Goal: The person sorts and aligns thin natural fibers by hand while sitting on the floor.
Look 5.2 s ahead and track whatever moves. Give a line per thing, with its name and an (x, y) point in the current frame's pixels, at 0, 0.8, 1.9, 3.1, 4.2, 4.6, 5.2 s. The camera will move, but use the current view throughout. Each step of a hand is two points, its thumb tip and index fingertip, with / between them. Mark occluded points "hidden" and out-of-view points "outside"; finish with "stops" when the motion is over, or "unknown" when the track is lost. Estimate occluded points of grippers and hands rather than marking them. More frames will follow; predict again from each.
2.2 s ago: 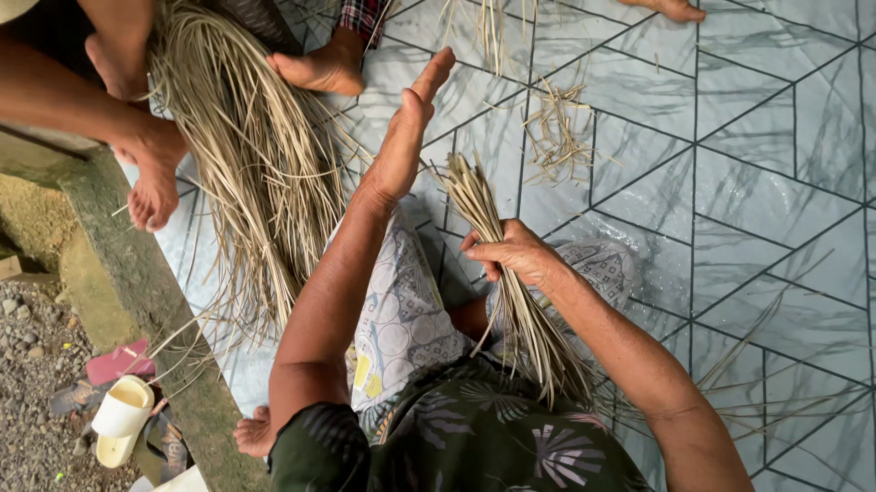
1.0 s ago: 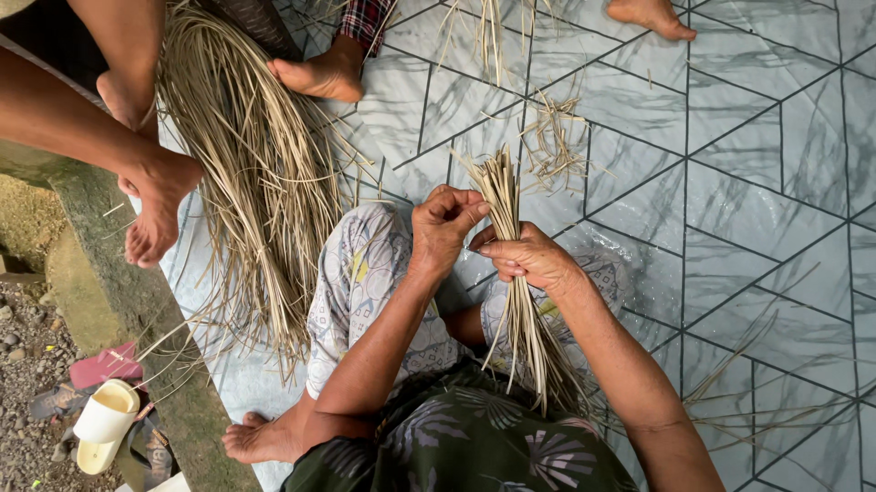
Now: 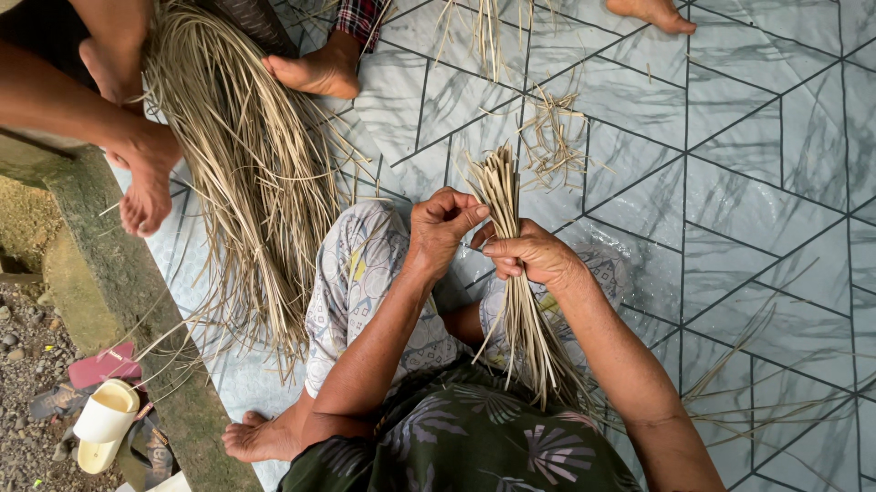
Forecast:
left hand: (491, 208)/(481, 208) (460, 157)/(456, 165) (466, 195)/(470, 184) (465, 172)/(458, 137) (433, 133)/(442, 124) (466, 161)/(464, 160) (486, 182)/(478, 177)

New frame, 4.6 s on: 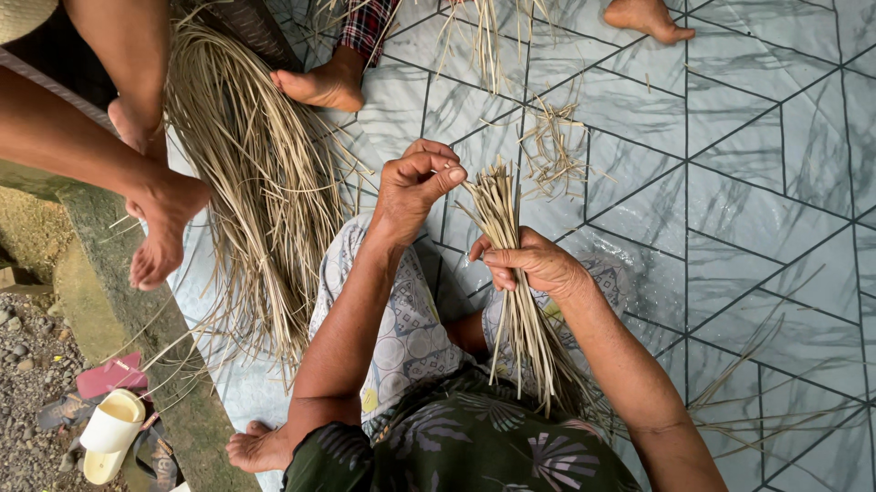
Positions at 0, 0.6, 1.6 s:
left hand: (464, 171)/(463, 171) (484, 192)/(477, 187) (451, 173)/(483, 113)
right hand: (485, 261)/(475, 258) (482, 255)/(472, 251) (467, 257)/(463, 251)

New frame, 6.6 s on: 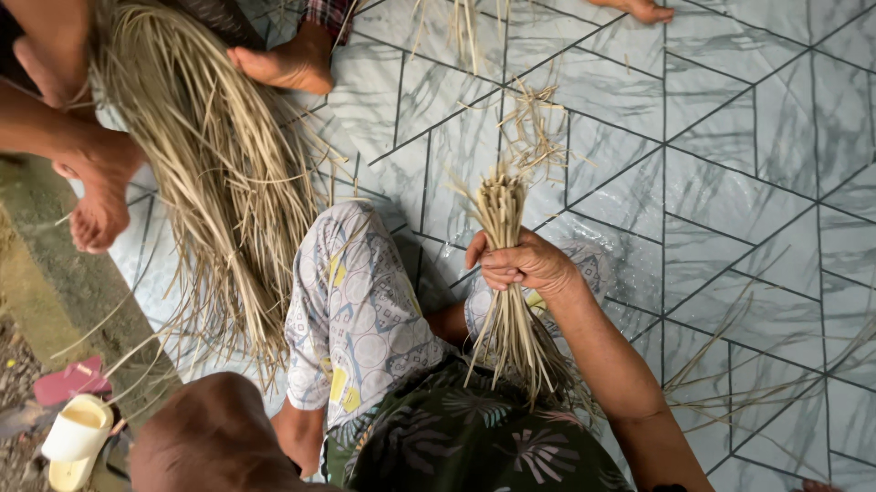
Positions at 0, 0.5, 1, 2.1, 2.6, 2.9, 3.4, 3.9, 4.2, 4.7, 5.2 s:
small bundle of dried fibers: (509, 292) (506, 296) (500, 301) (504, 293) (503, 290) (501, 297) (495, 303) (491, 297) stops
right hand: (484, 264)/(469, 264) (482, 272)/(465, 271) (475, 277)/(460, 274) (478, 266)/(463, 267) (476, 264)/(460, 266) (483, 275)/(464, 276) (478, 284)/(457, 281) (459, 278)/(446, 277) (458, 282)/(448, 278) (460, 288)/(448, 277) (457, 276)/(446, 273)

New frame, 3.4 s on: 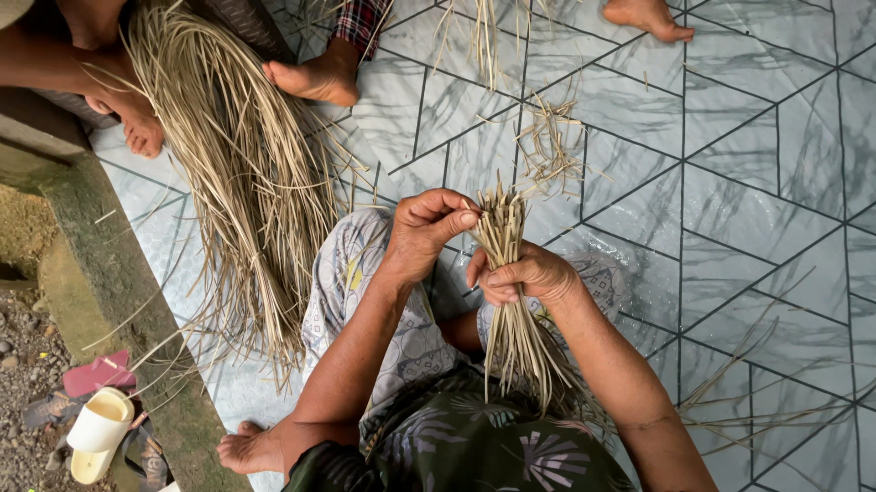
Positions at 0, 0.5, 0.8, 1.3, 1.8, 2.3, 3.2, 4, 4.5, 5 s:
small bundle of dried fibers: (508, 306) (504, 300) (503, 301) (502, 301) (505, 296) (517, 277) (449, 277) (421, 300) (425, 304) (429, 286)
left hand: (476, 214)/(473, 207) (464, 185)/(465, 167) (468, 177)/(464, 176) (470, 187)/(463, 189) (465, 194)/(492, 134) (367, 150)/(376, 147) (346, 216)/(367, 249) (309, 229)/(314, 269) (353, 236)/(358, 268) (359, 253)/(367, 198)
right hand: (491, 287)/(470, 284) (473, 281)/(460, 279) (472, 284)/(461, 281) (473, 290)/(462, 280) (470, 279)/(460, 276) (477, 235)/(467, 239) (472, 292)/(470, 282) (705, 297)/(722, 252) (382, 313)/(388, 310) (397, 286)/(397, 278)

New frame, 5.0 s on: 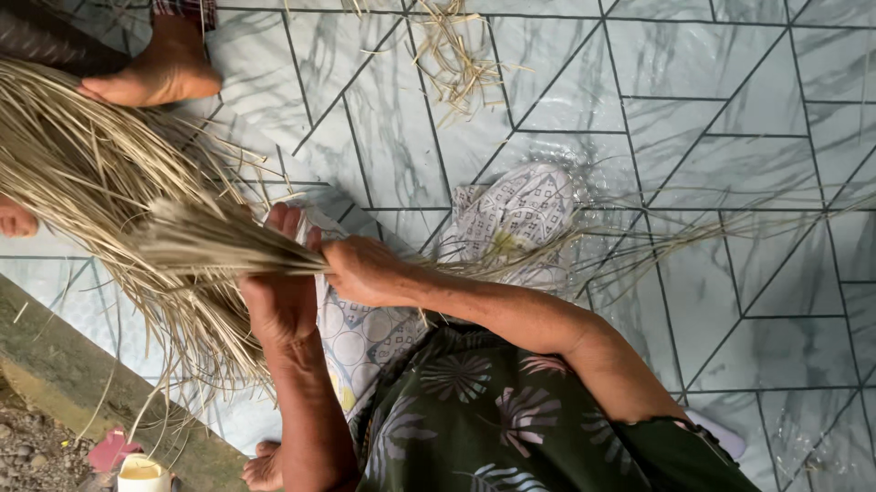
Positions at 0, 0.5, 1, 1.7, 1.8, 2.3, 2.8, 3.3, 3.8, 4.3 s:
small bundle of dried fibers: (363, 269) (370, 263) (379, 265) (379, 340) (380, 339) (384, 322) (376, 324) (374, 319) (366, 302) (365, 315)
small pile of short fiber scraps: (456, 57) (456, 57) (456, 57) (456, 57) (456, 57) (456, 57) (456, 57) (450, 55) (429, 51) (429, 51)
left hand: (252, 281)/(249, 208) (274, 246)/(295, 247) (176, 277)/(223, 314) (270, 263)/(277, 299) (272, 259)/(276, 294) (277, 247)/(279, 282) (271, 243)/(269, 275) (266, 250)/(270, 282) stops
right hand: (329, 283)/(327, 275) (335, 275)/(333, 274) (391, 240)/(390, 257) (739, 302)/(735, 266) (687, 212)/(682, 192) (487, 110)/(482, 109) (570, 173)/(573, 184) (480, 73)/(478, 69) (496, 1)/outside (503, 67)/(535, 56)

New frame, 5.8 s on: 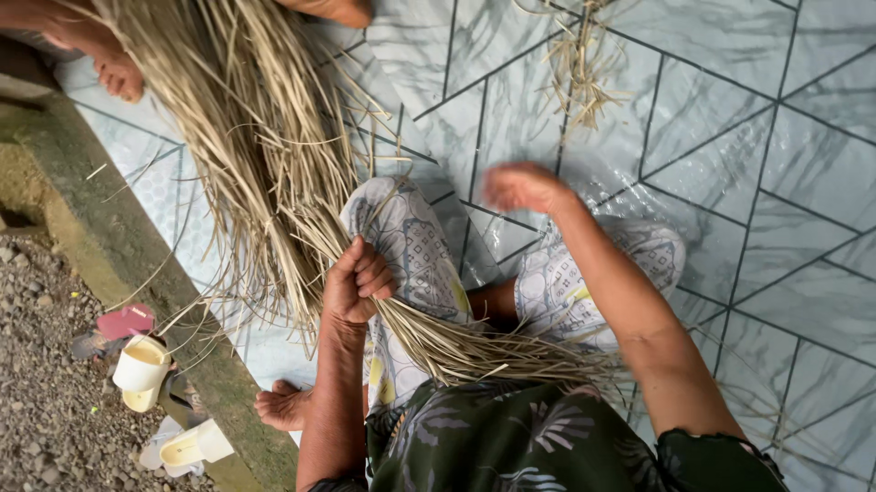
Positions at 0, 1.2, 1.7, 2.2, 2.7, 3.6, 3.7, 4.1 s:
small bundle of dried fibers: (430, 344) (415, 331) (414, 335) (406, 331) (415, 336) stops
right hand: (488, 173)/(483, 176) (464, 118)/(461, 100) (451, 133)/(441, 120) (390, 144)/(379, 137) (411, 150)/(403, 135) (420, 164)/(422, 160) (420, 163)/(426, 163) (497, 110)/(494, 106)

